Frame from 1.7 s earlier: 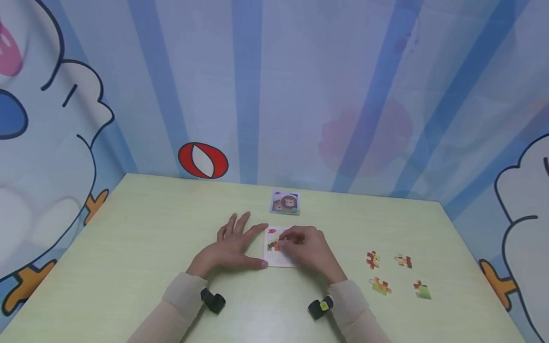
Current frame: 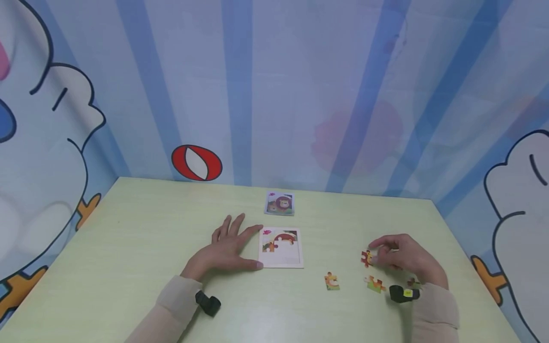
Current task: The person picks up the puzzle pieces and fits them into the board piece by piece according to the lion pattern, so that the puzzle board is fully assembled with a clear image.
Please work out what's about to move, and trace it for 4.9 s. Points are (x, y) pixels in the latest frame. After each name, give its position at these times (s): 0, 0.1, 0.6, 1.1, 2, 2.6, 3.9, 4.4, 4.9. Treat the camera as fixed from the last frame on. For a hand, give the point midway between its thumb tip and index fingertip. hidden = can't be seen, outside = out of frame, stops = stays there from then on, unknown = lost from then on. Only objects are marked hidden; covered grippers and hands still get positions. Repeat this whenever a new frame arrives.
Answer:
red lion-mane puzzle piece: (367, 258) (367, 258) (365, 256) (364, 254) (339, 242) (314, 239) (281, 245) stops
right hand: (362, 247) (361, 248) (358, 249) (356, 246) (334, 229) (310, 227) (280, 235) stops

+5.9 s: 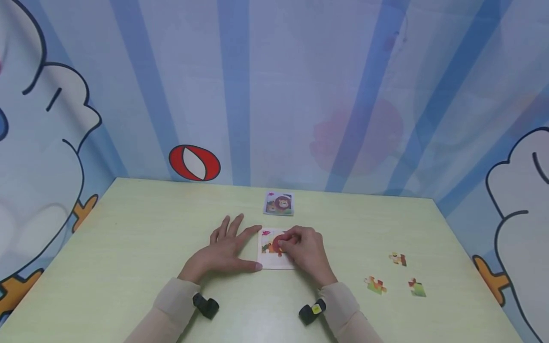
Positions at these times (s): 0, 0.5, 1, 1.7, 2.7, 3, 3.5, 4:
right hand: (280, 236) (287, 230) (310, 223) (342, 227) (394, 241) (393, 248) (390, 250) (383, 243)

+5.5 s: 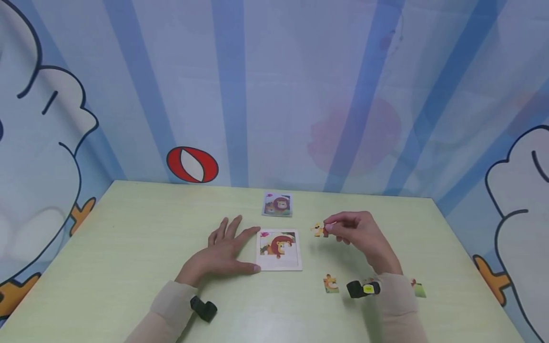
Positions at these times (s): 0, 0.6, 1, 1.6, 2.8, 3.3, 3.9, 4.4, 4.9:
yellow and brown lion-face puzzle piece: (320, 230) (296, 241) (290, 246) stops
right hand: (321, 222) (299, 231) (294, 234) (290, 236) (289, 240) (292, 247) (318, 257) stops

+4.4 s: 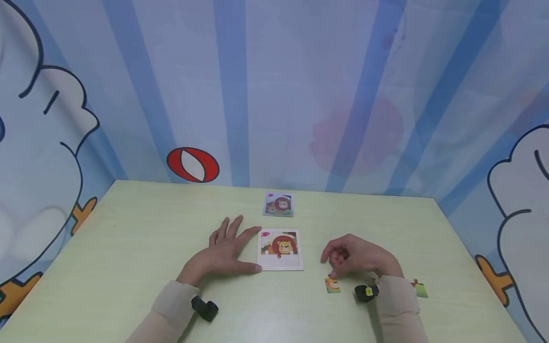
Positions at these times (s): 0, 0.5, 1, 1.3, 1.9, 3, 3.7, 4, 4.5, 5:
orange lion-cub corner puzzle piece: (332, 284) (328, 276) (329, 274) (329, 272) (328, 270) (299, 246) (274, 251) (269, 255) stops
right hand: (323, 262) (322, 259) (323, 261) (323, 259) (323, 259) (297, 235) (274, 240) (268, 244) stops

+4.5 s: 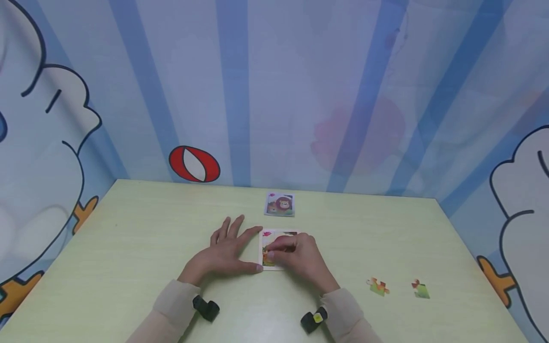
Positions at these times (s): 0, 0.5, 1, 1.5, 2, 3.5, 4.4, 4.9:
right hand: (267, 247) (266, 246) (267, 248) (266, 248) (266, 248) (295, 240) (345, 252) (361, 264)

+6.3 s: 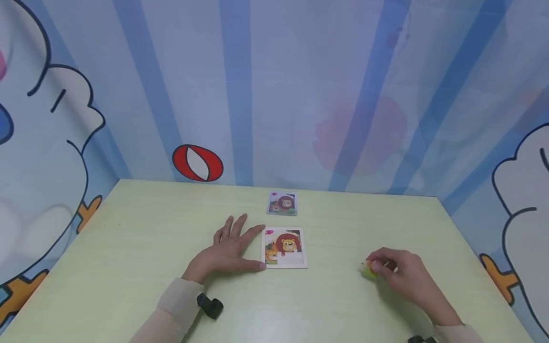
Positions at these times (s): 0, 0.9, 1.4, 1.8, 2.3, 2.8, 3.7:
green and orange edge puzzle piece: (369, 270) (321, 247) (297, 247) (289, 251) (285, 255) stops
right hand: (359, 256) (315, 239) (294, 239) (286, 241) (283, 244) stops

